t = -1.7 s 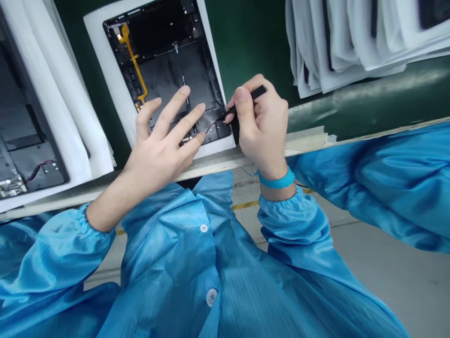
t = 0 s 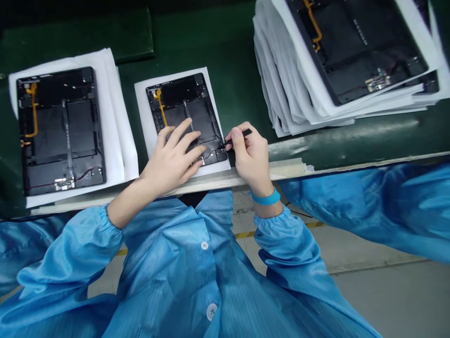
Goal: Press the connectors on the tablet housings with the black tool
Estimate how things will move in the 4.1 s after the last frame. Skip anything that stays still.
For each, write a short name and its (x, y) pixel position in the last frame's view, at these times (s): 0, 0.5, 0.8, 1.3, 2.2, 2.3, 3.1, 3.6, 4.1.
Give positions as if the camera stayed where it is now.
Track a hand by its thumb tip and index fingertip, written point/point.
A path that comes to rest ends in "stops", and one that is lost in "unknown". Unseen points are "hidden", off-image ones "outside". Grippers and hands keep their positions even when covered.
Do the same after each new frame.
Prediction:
thin black pressing tool: (236, 140) (231, 141) (228, 144) (230, 142) (228, 146) (227, 146) (251, 204) (217, 215) (249, 201)
black tablet housing on white sheet: (186, 122) (186, 122) (186, 122) (186, 122) (186, 122) (186, 122) (186, 124) (196, 135) (204, 43)
left hand: (201, 158)/(204, 148) (203, 165)/(210, 158) (203, 166)/(210, 155) (198, 167)/(203, 153) (185, 172)/(198, 162) (181, 175)/(194, 171) (165, 88)/(161, 73) (161, 96)/(161, 98) (61, 82)/(70, 78)
right hand: (234, 127)/(227, 142) (226, 132)/(223, 145) (227, 133)/(223, 148) (229, 132)/(223, 147) (222, 139)/(217, 151) (220, 141)/(217, 152) (261, 192)/(242, 203) (223, 201)/(206, 210) (244, 187)/(236, 202)

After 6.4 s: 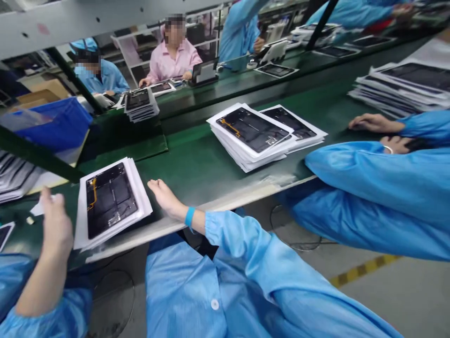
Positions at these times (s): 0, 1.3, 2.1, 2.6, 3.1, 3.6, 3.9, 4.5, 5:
thin black pressing tool: hidden (288, 157) (295, 160) (291, 159) (295, 153) (219, 218) (216, 222) (207, 185) (210, 185)
black tablet housing on white sheet: (253, 129) (249, 130) (249, 140) (249, 135) (247, 134) (196, 180) (188, 183) stops
left hand: (73, 183)/(70, 172) (216, 119)/(212, 122) (210, 143)/(212, 147) (207, 133)/(207, 125) (223, 127)/(217, 130) (184, 159)/(171, 161) (173, 165)/(170, 157) (202, 214)/(202, 207) (204, 211)/(205, 206)
right hand: (143, 179)/(150, 185) (279, 142)/(286, 157) (286, 146)/(290, 161) (276, 146)/(289, 159) (277, 145)/(292, 158) (211, 211)/(215, 223) (208, 210)/(210, 228) (197, 194)/(205, 192) (201, 189)/(209, 192)

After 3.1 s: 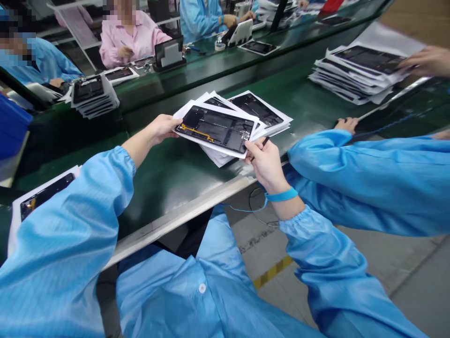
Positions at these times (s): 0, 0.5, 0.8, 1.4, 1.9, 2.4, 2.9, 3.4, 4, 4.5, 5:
thin black pressing tool: (262, 146) (191, 227) (188, 233) (178, 189) (182, 189) (191, 191) (192, 192) (189, 194) (193, 193) (188, 198) (188, 198)
black tablet housing on white sheet: (214, 128) (165, 185) (160, 188) stops
left hand: (190, 121)/(184, 126) (149, 163)/(137, 166) (140, 169)/(136, 160) (177, 221)/(177, 213) (179, 217)/(181, 211) (177, 220)/(185, 212) (175, 220)/(183, 212) (178, 218)/(184, 213) (178, 215)/(185, 208) (175, 220)/(183, 215) (177, 219)/(184, 214)
right hand: (244, 139)/(260, 150) (180, 222)/(189, 231) (178, 221)/(183, 239) (169, 201)/(178, 196) (172, 195)/(182, 195) (181, 195)/(188, 198) (182, 194)/(189, 197) (179, 197)/(187, 199) (184, 197)/(189, 200) (179, 200)/(185, 205) (180, 201)/(185, 206)

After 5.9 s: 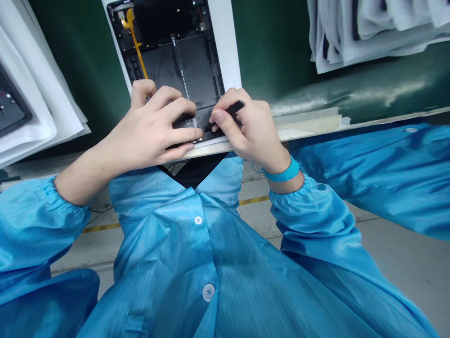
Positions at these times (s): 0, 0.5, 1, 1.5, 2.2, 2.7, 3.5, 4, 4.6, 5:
thin black pressing tool: (229, 113) (226, 111) (226, 107) (236, 97) (252, 92) (249, 94) (199, 182) (117, 208) (109, 141) (276, 156)
black tablet housing on white sheet: (169, 66) (169, 66) (169, 66) (169, 66) (169, 66) (169, 66) (178, 88) outside outside outside
left hand: (192, 142)/(204, 140) (194, 141)/(200, 141) (189, 142)/(200, 133) (192, 145)/(207, 131) (198, 139)/(211, 124) (199, 139)/(213, 124) (130, 23)/(128, 21) unknown
right hand: (213, 113)/(209, 124) (210, 111)/(208, 124) (213, 103)/(212, 120) (226, 87)/(220, 112) (243, 77)/(229, 104) (242, 79)/(225, 107) (205, 160)/(183, 176) (92, 191)/(85, 196) unknown

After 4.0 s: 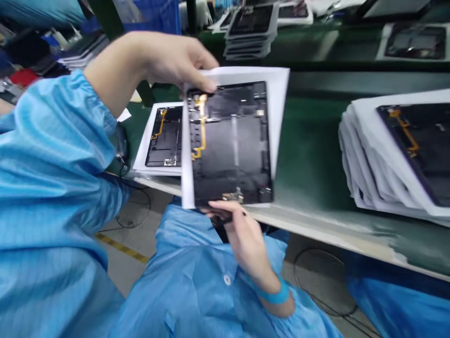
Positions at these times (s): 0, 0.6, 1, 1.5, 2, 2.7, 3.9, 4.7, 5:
thin black pressing tool: (231, 217) (257, 193) (325, 236) outside outside (303, 205) (298, 200) (283, 202) (283, 203)
black tablet housing on white sheet: (231, 143) (185, 141) stops
black tablet housing on white sheet: (423, 148) (423, 148) (423, 148) (440, 156) (409, 162) (256, 165) stops
left hand: (211, 97)/(211, 101) (201, 90)/(205, 86) (372, 90)/(354, 93) (355, 111)/(356, 109) (377, 124)/(340, 124) (248, 174)/(250, 160) (249, 204)/(254, 203) stops
right hand: (235, 205)/(209, 204) (267, 173)/(245, 191) (353, 222)/(302, 230) outside outside (295, 196)/(276, 204) (290, 193)/(279, 200) (279, 195)/(267, 202) (278, 195)/(267, 202)

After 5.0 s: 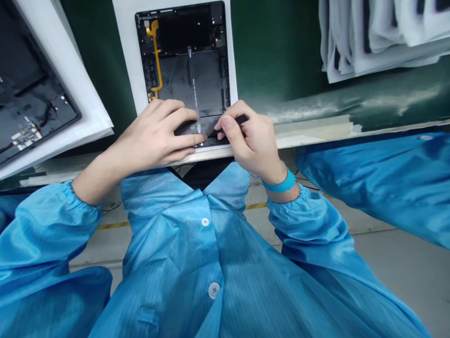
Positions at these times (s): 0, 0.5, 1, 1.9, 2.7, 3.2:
thin black pressing tool: (232, 125) (226, 125) (228, 123) (234, 114) (232, 120) (254, 105)
left hand: (195, 151)/(202, 140) (194, 150)/(198, 141) (192, 147)/(202, 145) (193, 147)/(204, 141) (193, 148)/(204, 144) (206, 129)/(198, 132)
right hand: (221, 117)/(214, 133) (217, 121)/(210, 132) (219, 121)/(208, 131) (225, 104)/(222, 124) (220, 114)/(217, 131) (254, 88)/(236, 112)

